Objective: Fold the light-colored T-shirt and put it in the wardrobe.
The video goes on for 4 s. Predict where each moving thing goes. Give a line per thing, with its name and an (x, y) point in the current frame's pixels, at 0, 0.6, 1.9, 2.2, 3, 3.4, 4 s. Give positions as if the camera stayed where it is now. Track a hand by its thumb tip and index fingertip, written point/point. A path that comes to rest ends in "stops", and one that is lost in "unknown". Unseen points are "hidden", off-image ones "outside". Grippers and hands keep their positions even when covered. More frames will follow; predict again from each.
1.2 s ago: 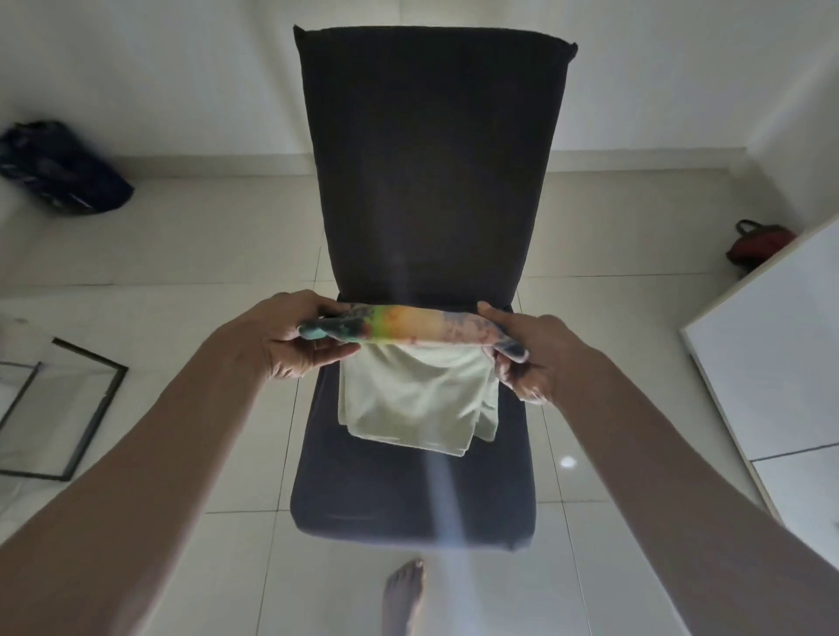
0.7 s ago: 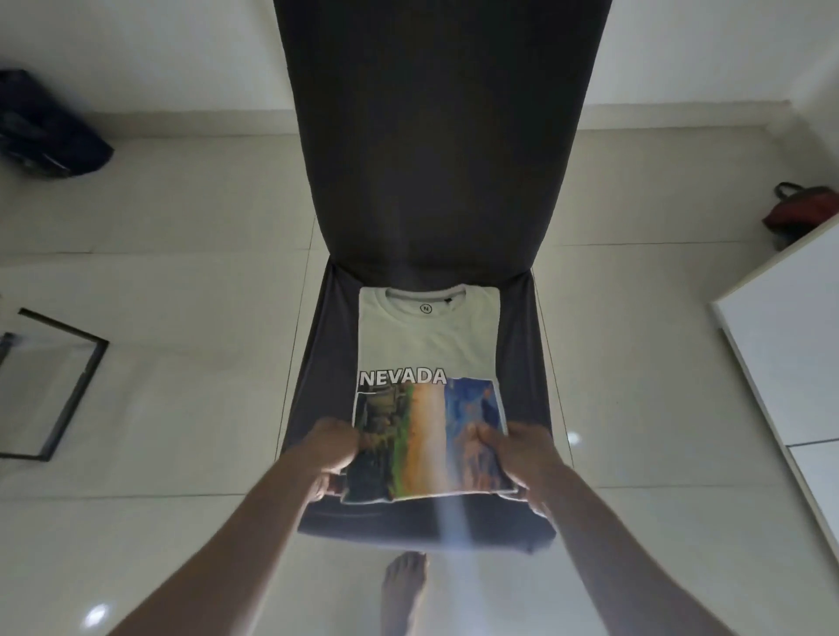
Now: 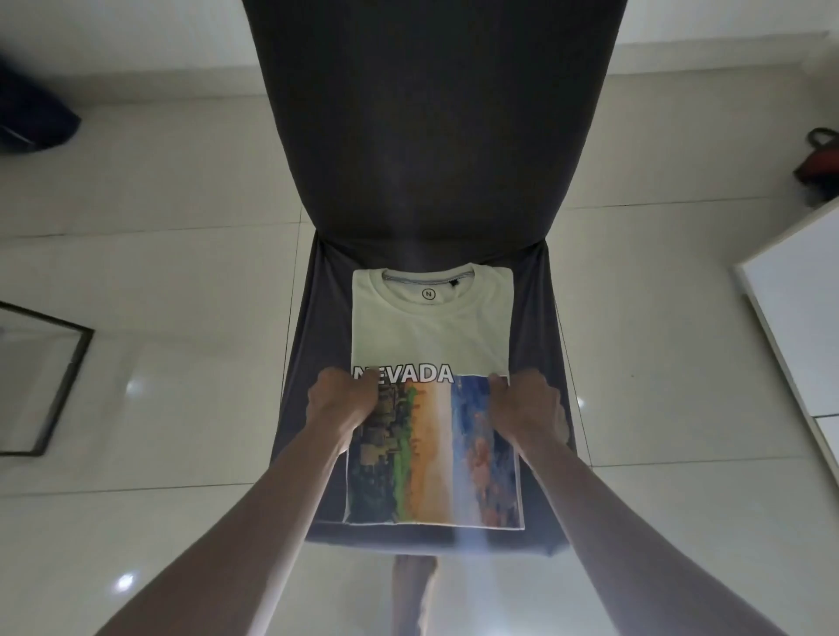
left hand: (374, 365)/(363, 393) (382, 343)/(386, 350) unknown
right hand: (503, 373)/(511, 393) (470, 351)/(465, 359) unknown

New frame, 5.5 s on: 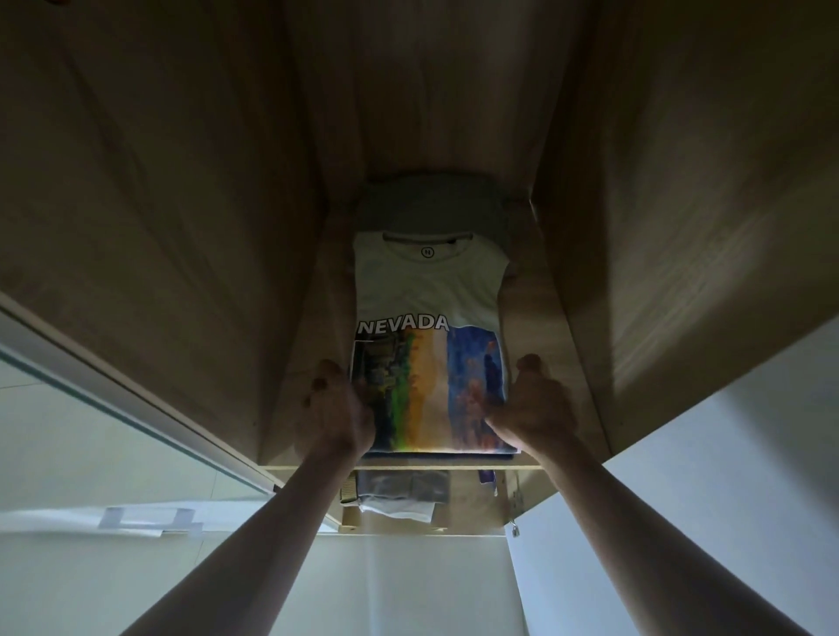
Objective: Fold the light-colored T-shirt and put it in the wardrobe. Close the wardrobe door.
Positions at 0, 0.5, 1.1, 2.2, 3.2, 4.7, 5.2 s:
light-colored Nevada T-shirt: (429, 345) (439, 348) (387, 370) (387, 370) (387, 370) hidden hidden
left hand: (355, 377)/(334, 372) (412, 362)/(395, 330) (364, 386)/(339, 366) unknown
right hand: (473, 382)/(515, 375) (455, 374)/(468, 338) (460, 388)/(472, 351) unknown

